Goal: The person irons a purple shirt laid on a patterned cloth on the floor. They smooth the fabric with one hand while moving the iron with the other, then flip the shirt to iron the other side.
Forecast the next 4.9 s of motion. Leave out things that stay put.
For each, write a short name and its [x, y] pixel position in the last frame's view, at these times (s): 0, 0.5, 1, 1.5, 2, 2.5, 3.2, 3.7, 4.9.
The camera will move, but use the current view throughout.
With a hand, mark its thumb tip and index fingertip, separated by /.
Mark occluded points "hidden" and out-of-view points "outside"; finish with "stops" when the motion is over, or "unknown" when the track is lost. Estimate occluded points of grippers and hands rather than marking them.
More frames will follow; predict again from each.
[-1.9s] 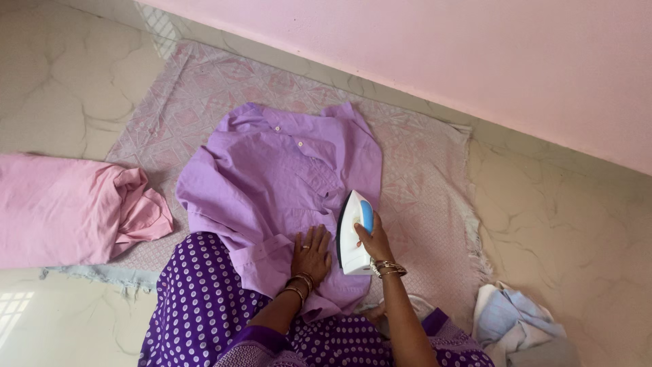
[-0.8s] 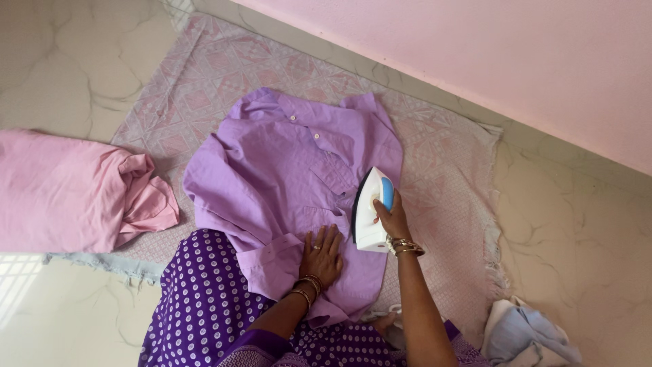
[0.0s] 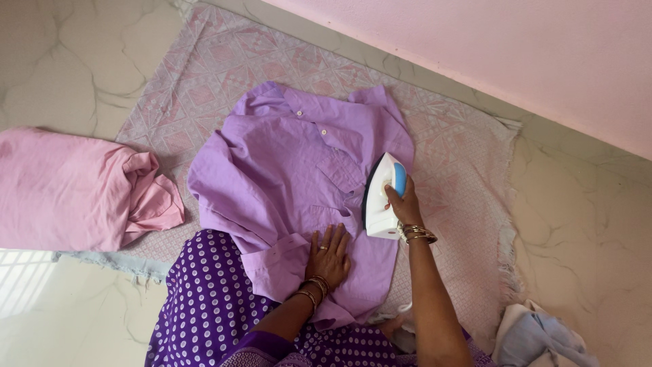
white and blue clothes iron: [385, 198] [386, 189] [399, 173] [414, 183] [415, 231] [399, 272] [395, 240] [397, 201] [394, 221]
left hand: [346, 257]/[346, 232] [346, 258]/[345, 233] [346, 258]/[345, 233] [347, 259]/[345, 233] [349, 261]/[349, 235] [364, 319]/[363, 308] [374, 313]/[358, 309] [379, 309]/[364, 306] [380, 321]/[365, 313]
right hand: [386, 187]/[398, 173] [388, 179]/[400, 166] [402, 163]/[416, 151] [417, 175]/[432, 161] [417, 224]/[436, 208] [401, 269]/[422, 247] [399, 235]/[418, 215] [400, 195]/[415, 175] [395, 214]/[413, 192]

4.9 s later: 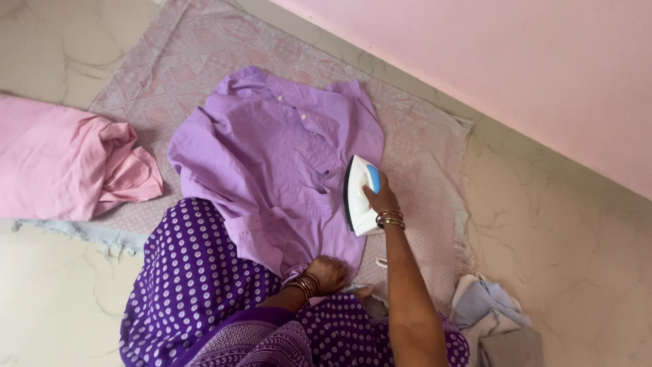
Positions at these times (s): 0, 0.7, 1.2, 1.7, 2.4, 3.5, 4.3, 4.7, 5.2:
white and blue clothes iron: [363, 195] [358, 217] [358, 219] [357, 221] [353, 224] [353, 221] [357, 191] [357, 183] [358, 166]
left hand: [350, 282]/[336, 278] [343, 282]/[342, 268] [341, 279]/[340, 273] [340, 281]/[340, 275] [339, 282]/[344, 273] [329, 293]/[334, 282] [338, 268]/[338, 253] [344, 275]/[351, 253] [338, 273]/[344, 252]
right hand: [364, 188]/[379, 170] [359, 211]/[376, 192] [359, 213]/[377, 196] [358, 212]/[377, 197] [353, 211]/[374, 204] [353, 222]/[377, 206] [356, 191]/[376, 175] [356, 182]/[377, 167] [355, 166]/[377, 152]

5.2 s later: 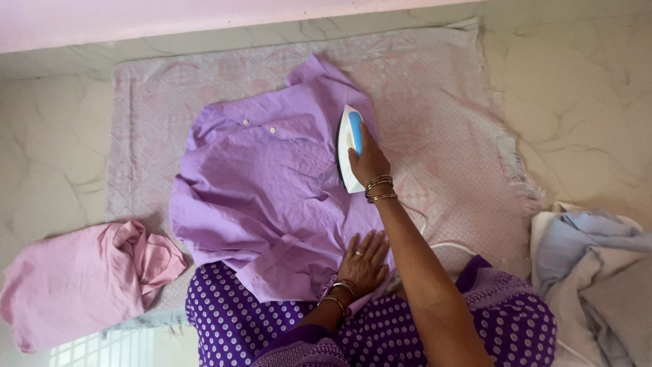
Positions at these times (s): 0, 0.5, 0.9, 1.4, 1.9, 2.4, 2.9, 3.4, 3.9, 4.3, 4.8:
white and blue clothes iron: [352, 149] [347, 135] [357, 114] [373, 147] [390, 172] [398, 190] [398, 209] [393, 220] [389, 224] [383, 226] [381, 225]
left hand: [385, 267]/[386, 241] [382, 268]/[383, 243] [378, 268]/[380, 242] [383, 270]/[385, 243] [389, 270]/[395, 248] [389, 271]/[396, 252] [390, 274]/[396, 254] [390, 277]/[394, 257] stops
right hand: [350, 151]/[365, 123] [345, 135]/[360, 107] [362, 115]/[369, 83] [377, 149]/[384, 117] [395, 173]/[403, 140] [404, 192]/[412, 160] [406, 212]/[412, 178] [404, 225]/[405, 192] [401, 228]/[399, 196] [398, 231]/[395, 200] [393, 229]/[392, 198]

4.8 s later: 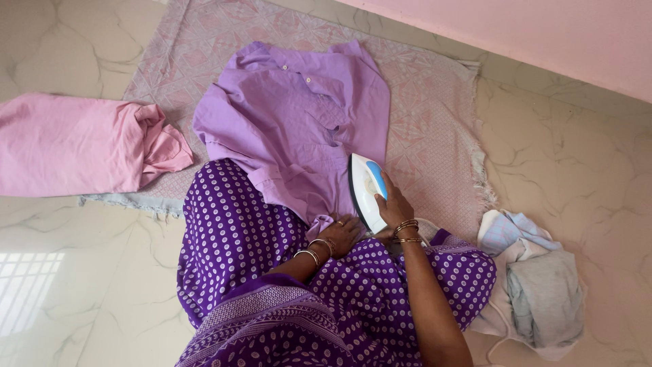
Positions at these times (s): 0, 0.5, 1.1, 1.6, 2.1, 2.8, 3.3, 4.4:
white and blue clothes iron: [368, 191] [364, 190] [359, 189] [356, 188] [356, 184] [355, 179] [356, 176] [357, 165]
left hand: [357, 239]/[362, 228] [353, 242]/[353, 235] [350, 242]/[345, 239] [348, 243]/[342, 244] [350, 241]/[343, 244] [347, 244]/[341, 245] [345, 249]/[339, 250] [340, 215]/[337, 196]
right hand: [376, 196]/[384, 171] [368, 193]/[381, 169] [361, 191]/[377, 169] [360, 190]/[376, 168] [362, 185]/[376, 163] [362, 181]/[374, 159] [363, 179]/[373, 156] [363, 171]/[369, 148]

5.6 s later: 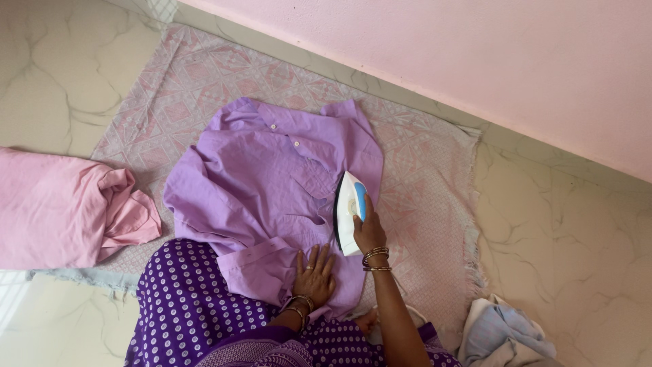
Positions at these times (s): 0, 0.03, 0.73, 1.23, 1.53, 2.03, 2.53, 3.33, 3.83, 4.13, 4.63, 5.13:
white and blue clothes iron: [350, 213] [350, 213] [353, 207] [354, 203] [355, 201] [356, 195] [358, 190] [348, 189] [350, 187] [353, 187] [355, 190] [353, 193]
left hand: [331, 277]/[332, 254] [331, 277]/[332, 254] [332, 278]/[332, 254] [331, 278]/[331, 254] [331, 278]/[331, 255] [332, 279]/[331, 255] [332, 279]/[332, 257] [324, 282]/[324, 258] [316, 279]/[316, 254] [320, 279]/[318, 254] [321, 284]/[316, 259] [321, 284]/[318, 260]
right hand: [355, 217]/[368, 194] [355, 216]/[368, 193] [356, 211]/[372, 189] [357, 207]/[372, 184] [357, 204]/[373, 181] [358, 197]/[375, 176] [359, 191]/[376, 170] [351, 176]/[369, 171] [350, 173]/[370, 173] [352, 173]/[372, 174] [355, 175]/[375, 179] [352, 181]/[374, 184]

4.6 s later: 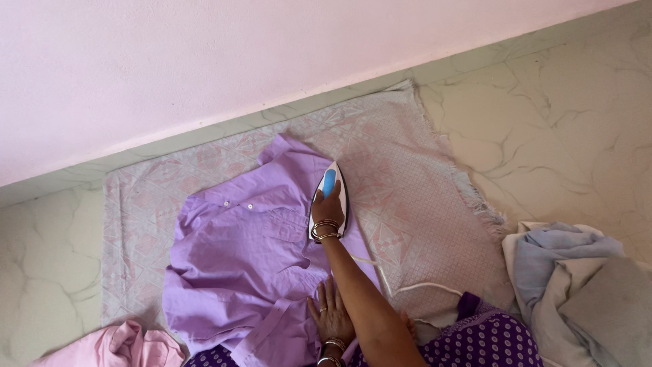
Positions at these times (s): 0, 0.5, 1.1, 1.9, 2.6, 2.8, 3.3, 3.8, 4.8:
white and blue clothes iron: [329, 202] [331, 205] [358, 224] [384, 250] [376, 264] [378, 264] [387, 264] [384, 267] [382, 267]
left hand: [351, 304]/[336, 283] [351, 304]/[338, 283] [352, 304]/[344, 279] [358, 306]/[353, 286] [359, 322]/[358, 309] [358, 320]/[359, 312] [356, 325]/[359, 316] stops
right hand: [319, 190]/[341, 180] [322, 196]/[344, 184] [354, 213]/[372, 194] [381, 245]/[389, 221] [377, 263]/[373, 235] [377, 269]/[376, 235] [395, 269]/[380, 239] [394, 271]/[377, 242] [395, 271]/[376, 244]

